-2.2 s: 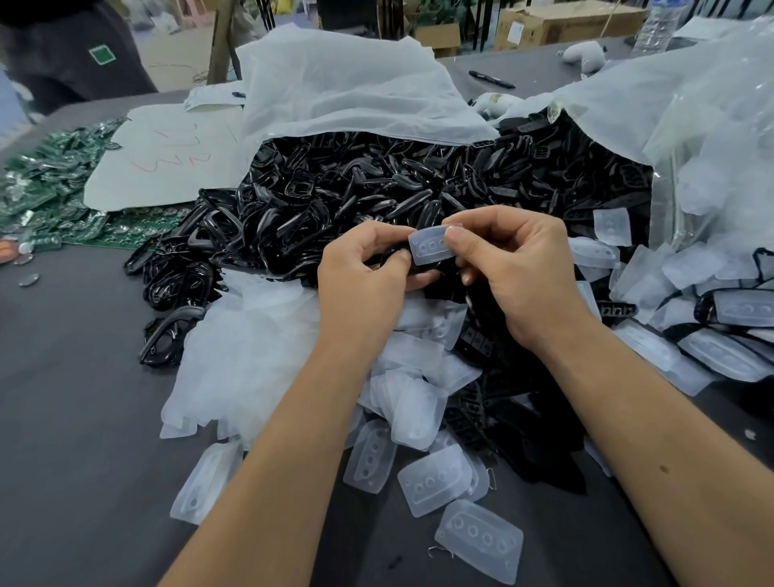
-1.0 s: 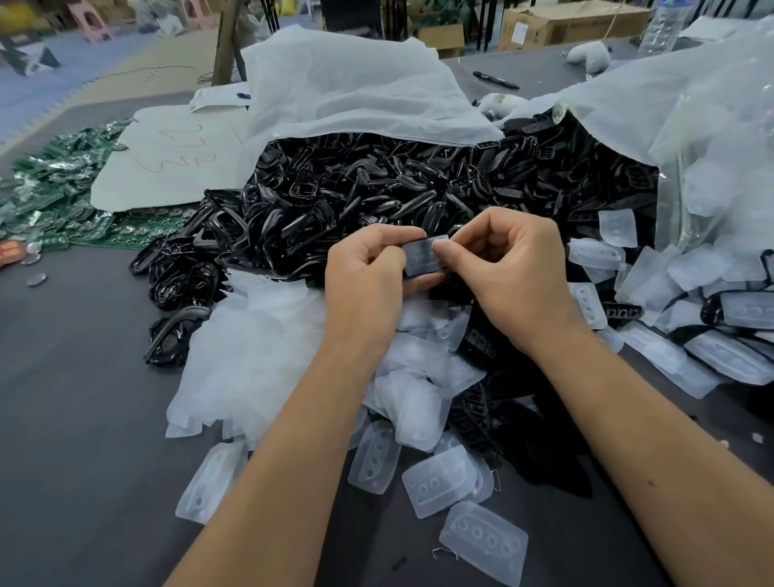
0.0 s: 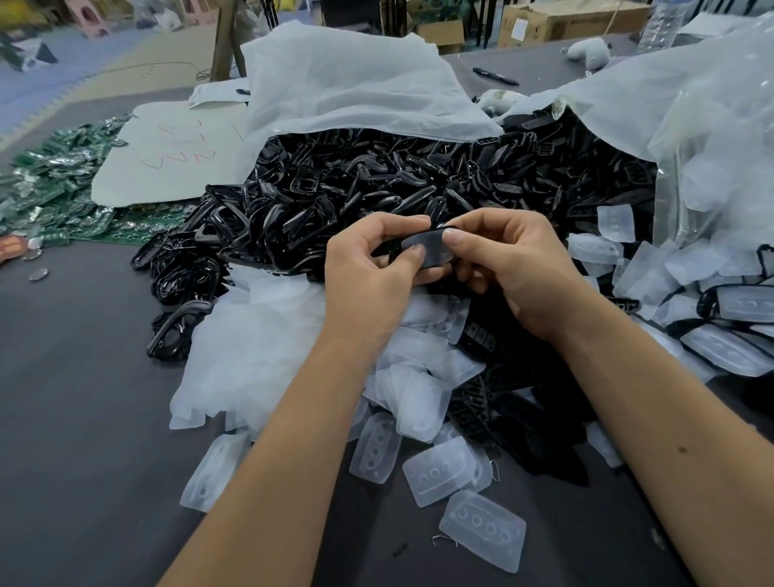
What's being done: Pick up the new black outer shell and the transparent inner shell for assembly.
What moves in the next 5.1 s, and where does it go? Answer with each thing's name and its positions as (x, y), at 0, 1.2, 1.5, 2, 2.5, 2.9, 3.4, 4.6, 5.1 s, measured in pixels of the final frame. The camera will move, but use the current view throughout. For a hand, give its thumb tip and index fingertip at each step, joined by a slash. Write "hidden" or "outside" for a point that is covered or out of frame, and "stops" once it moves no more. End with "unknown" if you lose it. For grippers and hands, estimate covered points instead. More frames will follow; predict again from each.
black key fob outer shell: (421, 248) (428, 249) (428, 249) (423, 249) (422, 248) (421, 250) (432, 218) (437, 225) (424, 242)
translucent silicone inner shell: (427, 248) (432, 248) (432, 248) (426, 249) (426, 248) (421, 245) hidden hidden (424, 229)
left hand: (417, 253)/(426, 232) (418, 251)/(425, 233) (415, 251)/(425, 235) (418, 252)/(418, 238) (407, 255)/(421, 234) (399, 242)/(418, 236) (418, 230)/(415, 228) (420, 242)/(423, 220) (409, 232)/(417, 243)
right hand: (443, 240)/(443, 242) (444, 242)/(448, 238) (447, 240)/(449, 240) (437, 245)/(442, 241) (459, 244)/(456, 232) (438, 244)/(427, 230) (432, 243)/(432, 236) (443, 249)/(442, 227) (442, 229)/(426, 238)

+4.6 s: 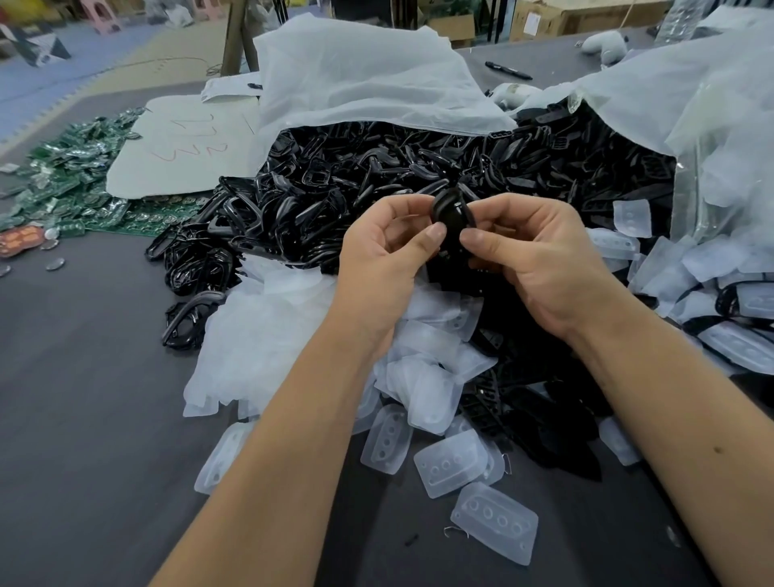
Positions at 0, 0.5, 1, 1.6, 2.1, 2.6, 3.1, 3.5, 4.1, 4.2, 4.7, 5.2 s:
black key fob outer shell: (451, 218) (437, 236) (442, 258) (440, 267) (441, 264) (439, 266) (446, 256) (444, 258) (439, 258) (438, 257) (436, 257) (431, 256)
translucent silicone inner shell: hidden (438, 222) (444, 258) (441, 268) (442, 265) (439, 267) (446, 256) (444, 258) (443, 258) (443, 257) (440, 256) (434, 251)
left hand: (433, 235)/(436, 213) (422, 225)/(430, 236) (427, 253)/(432, 255) (424, 265)/(431, 263) (427, 262)/(435, 257) (416, 267)/(425, 264) (419, 265)/(438, 247) (424, 260)/(439, 250) (426, 254)/(432, 250) (424, 252)/(432, 247) (427, 254)/(435, 241) (410, 249)/(419, 241)
right hand: (456, 242)/(456, 220) (456, 223)/(439, 230) (450, 249)/(453, 239) (450, 261)/(458, 240) (449, 258)/(453, 253) (458, 258)/(444, 251) (453, 251)/(452, 248) (452, 253)/(451, 254) (448, 253)/(441, 250) (451, 251)/(437, 248) (448, 258)/(436, 240) (455, 275)/(425, 238)

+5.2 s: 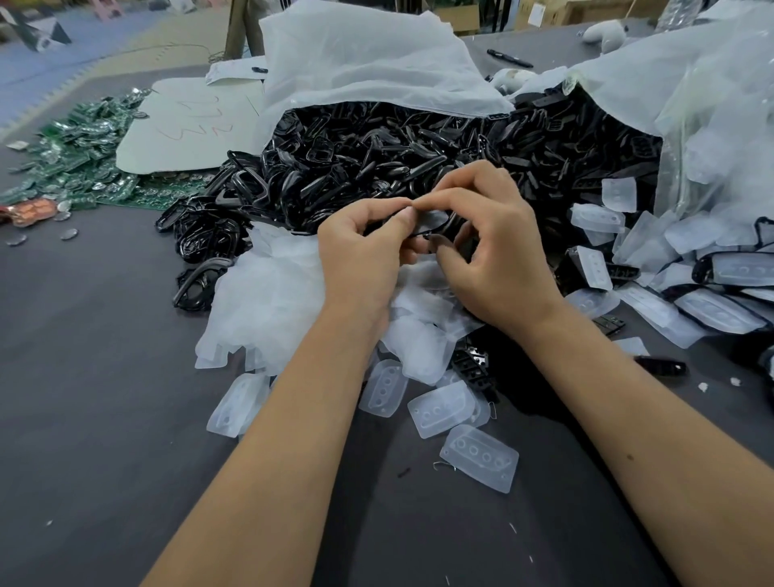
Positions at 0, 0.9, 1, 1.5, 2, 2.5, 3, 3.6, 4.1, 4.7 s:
black key fob outer shell: (428, 225) (429, 214) (430, 213) (440, 220) (424, 210) (430, 209) (431, 211) (428, 211) (425, 207) (445, 213)
left hand: (409, 220)/(417, 212) (406, 213)/(424, 204) (409, 215)/(427, 209) (416, 218)/(433, 217) (406, 213)/(415, 219) (417, 218)/(414, 223) (411, 218)/(409, 210) (408, 219)/(429, 209) (406, 208)/(415, 205) (404, 200)/(422, 210)
right hand: (450, 243)/(423, 208) (439, 221)/(434, 206) (446, 216)/(437, 208) (451, 226)/(443, 203) (428, 239)/(436, 200) (428, 234)/(440, 194) (426, 231)/(438, 195) (419, 232)/(436, 197) (415, 232)/(436, 198) (452, 211)/(449, 203)

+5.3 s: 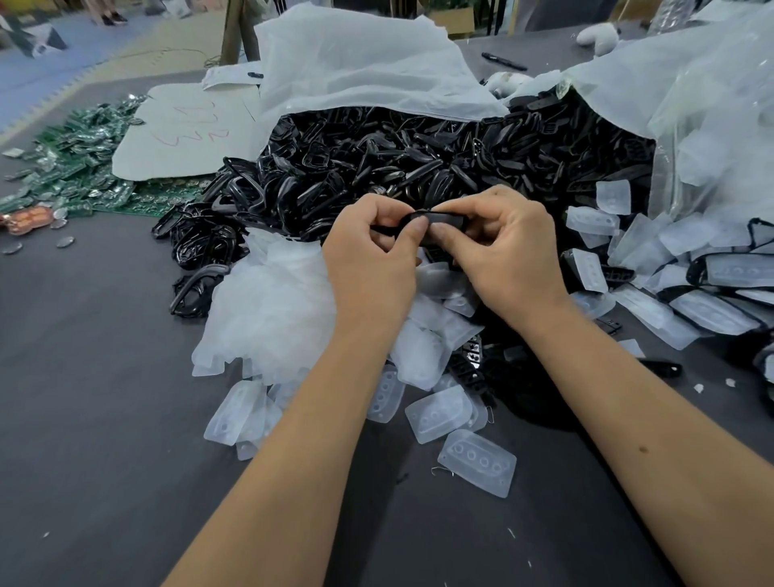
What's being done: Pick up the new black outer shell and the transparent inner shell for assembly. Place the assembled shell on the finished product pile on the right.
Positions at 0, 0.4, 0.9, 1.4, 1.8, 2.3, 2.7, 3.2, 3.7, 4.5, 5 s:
black key fob outer shell: (432, 225) (430, 233) (429, 224) (661, 232) outside (712, 268) stops
translucent silicone inner shell: (440, 223) (438, 230) (548, 243) (681, 260) outside (714, 268) stops
black key fob outer shell: hidden hidden hidden hidden hidden hidden (460, 228) (399, 218) (386, 203) (396, 208) (398, 205)
left hand: (417, 223)/(413, 221) (413, 223)/(405, 225) (420, 215)/(409, 214) (663, 214)/(637, 218) outside/(741, 230) (420, 246)/(408, 235) (407, 253)/(406, 236) (406, 221)/(406, 207) (380, 199)/(373, 192) (392, 222)/(386, 201) (394, 217)/(393, 201)
right hand: (435, 227)/(435, 211) (436, 226)/(439, 216) (437, 219)/(453, 216) (667, 234)/(699, 230) outside (485, 241)/(466, 220) (451, 238)/(456, 217) (486, 181)/(484, 184) (430, 241)/(434, 220) (451, 217)/(475, 211) (467, 166)/(496, 207)

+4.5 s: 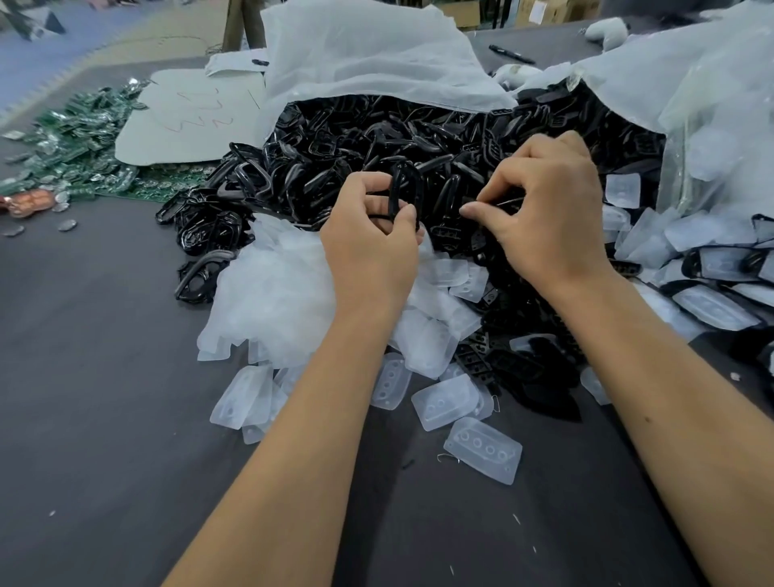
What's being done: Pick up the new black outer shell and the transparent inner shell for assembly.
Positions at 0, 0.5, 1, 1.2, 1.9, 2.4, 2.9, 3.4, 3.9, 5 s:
black key fob outer shell: (405, 196) (407, 193) (397, 197) (395, 197) (406, 199) (413, 203) (419, 209) (422, 206) (425, 207) (429, 215)
small black button insert: hidden hidden (459, 221) (461, 214) (438, 210) (449, 204) (448, 204) (442, 204) (442, 205) (432, 213)
left hand: (400, 211)/(395, 189) (402, 206)/(403, 188) (391, 205)/(393, 187) (387, 206)/(392, 187) (395, 211)/(398, 192) (398, 206)/(407, 189) (387, 213)/(410, 193) (388, 217)/(406, 187) (393, 213)/(402, 192) (410, 218)/(413, 203)
right hand: (459, 207)/(484, 201) (478, 155)/(505, 197) (450, 174)/(446, 195) (464, 237)/(459, 194) (445, 215)/(448, 192) (452, 209)/(443, 178) (453, 188)/(468, 199) (448, 206)/(457, 188) (456, 193)/(464, 191) (434, 210)/(451, 197)

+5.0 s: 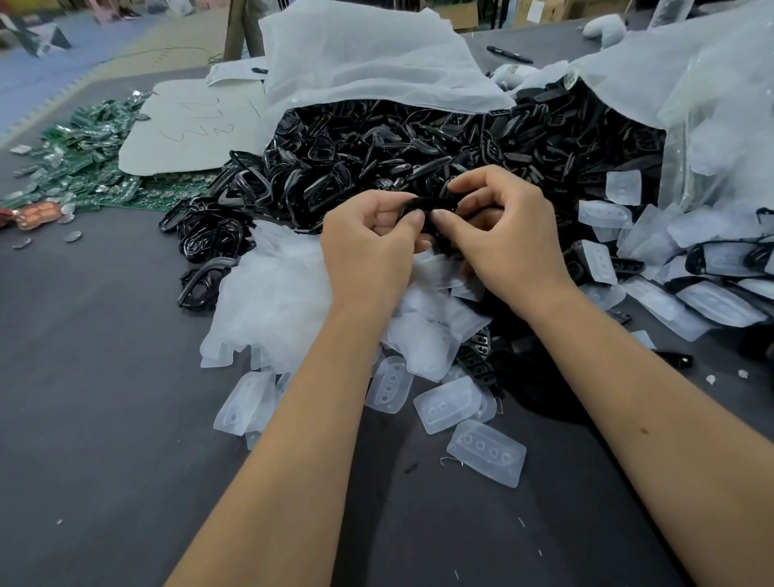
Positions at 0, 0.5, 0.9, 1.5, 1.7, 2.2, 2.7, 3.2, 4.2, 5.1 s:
black key fob outer shell: (428, 217) (427, 214) (433, 212) (422, 213) (419, 219) (390, 202) (408, 209) (415, 207) (418, 207) (412, 210)
small black button insert: (432, 215) (429, 213) (434, 212) (423, 214) (421, 221) (390, 202) (408, 209) (415, 207) (418, 207) (412, 210)
translucent silicone inner shell: hidden hidden hidden hidden hidden (423, 296) (441, 221) (442, 225) (464, 198) (444, 200)
left hand: (410, 220)/(412, 206) (420, 215)/(420, 212) (415, 208)/(431, 222) (411, 204)/(413, 210) (414, 209)/(412, 214) (386, 200)/(377, 200) (404, 205)/(393, 199) (416, 214)/(402, 184) (412, 217)/(401, 192) (411, 225)/(387, 204)
right hand: (434, 211)/(450, 198) (437, 210)/(446, 208) (443, 209)/(449, 205) (422, 220)/(445, 236) (425, 229)/(440, 239) (412, 304)/(430, 283) (445, 207)/(444, 214) (449, 220)/(444, 212) (460, 200)/(458, 194) (453, 198)/(452, 207)

